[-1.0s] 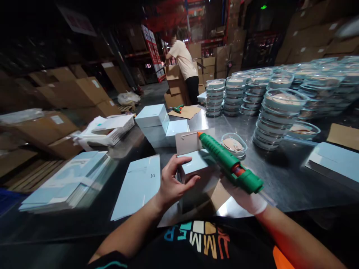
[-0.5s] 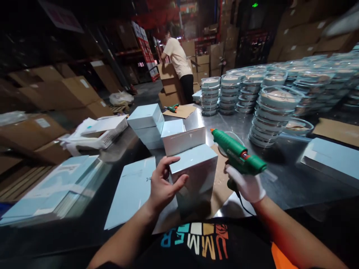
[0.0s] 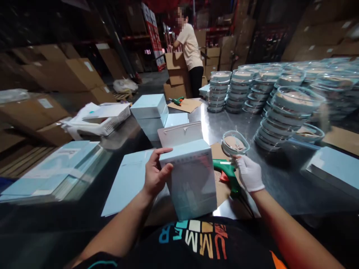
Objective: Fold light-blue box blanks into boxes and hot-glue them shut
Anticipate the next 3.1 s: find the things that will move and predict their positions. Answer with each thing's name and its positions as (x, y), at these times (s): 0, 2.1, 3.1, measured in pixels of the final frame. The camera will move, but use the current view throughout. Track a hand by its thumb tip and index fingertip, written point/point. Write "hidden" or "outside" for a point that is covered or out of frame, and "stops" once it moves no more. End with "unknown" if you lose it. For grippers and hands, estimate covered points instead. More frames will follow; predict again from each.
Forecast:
light-blue box: (190, 176) (177, 118) (208, 184)
round clear-lidded container: (235, 143) (244, 145) (206, 178)
left hand: (172, 163)/(170, 152) (156, 138)/(140, 117) (196, 197)/(190, 175)
right hand: (234, 153)/(229, 158) (244, 146)/(249, 151) (223, 192)/(236, 161)

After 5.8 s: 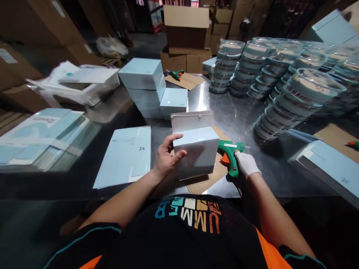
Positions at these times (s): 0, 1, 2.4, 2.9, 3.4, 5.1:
light-blue box: (195, 149) (185, 158) (173, 94) (171, 89) stops
light-blue box: (125, 155) (125, 155) (126, 150) (149, 134) (191, 132) (187, 149)
left hand: (187, 151)/(181, 137) (182, 167)/(189, 161) (116, 149)/(106, 148) (117, 143)/(134, 140) (188, 163)/(191, 147) (182, 167)/(174, 150)

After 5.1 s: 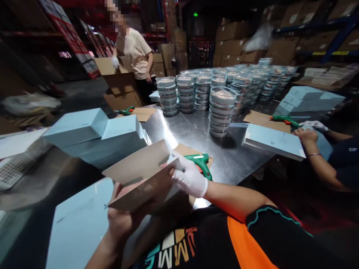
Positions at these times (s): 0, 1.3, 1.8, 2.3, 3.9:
green hot glue gun: (201, 162) hidden hidden (194, 167) (194, 167)
light-blue box: (143, 179) (146, 184) (151, 182) (154, 185) (123, 152)
round clear-lidded container: (223, 96) (223, 96) (223, 96) (223, 96) (221, 88)
left hand: (151, 198)/(138, 186) (141, 184)/(128, 173) (146, 187)/(130, 175) (141, 185)/(134, 171) (113, 179)/(74, 161)

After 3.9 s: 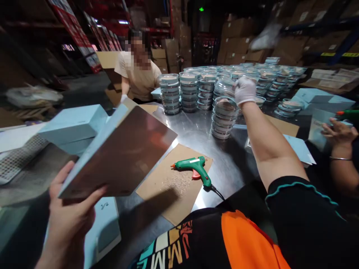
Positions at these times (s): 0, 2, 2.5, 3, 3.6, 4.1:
green hot glue gun: (195, 167) hidden hidden hidden (179, 164) (179, 164)
light-blue box: (121, 153) (144, 181) (152, 181) (154, 181) (155, 185) (153, 191)
left hand: (109, 182)/(67, 162) (123, 193)/(120, 178) (142, 185)/(136, 173) (148, 186)/(140, 174) (137, 185)/(136, 174) (138, 199)/(136, 183)

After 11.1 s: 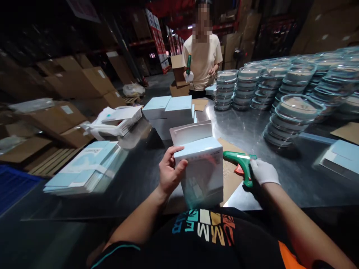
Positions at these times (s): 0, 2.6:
light-blue box: (200, 170) (183, 160)
round clear-lidded container: (300, 108) (283, 96)
left hand: (188, 159)/(183, 149) (180, 171)/(173, 160)
right hand: (243, 154)/(248, 163) (289, 98)/(290, 104)

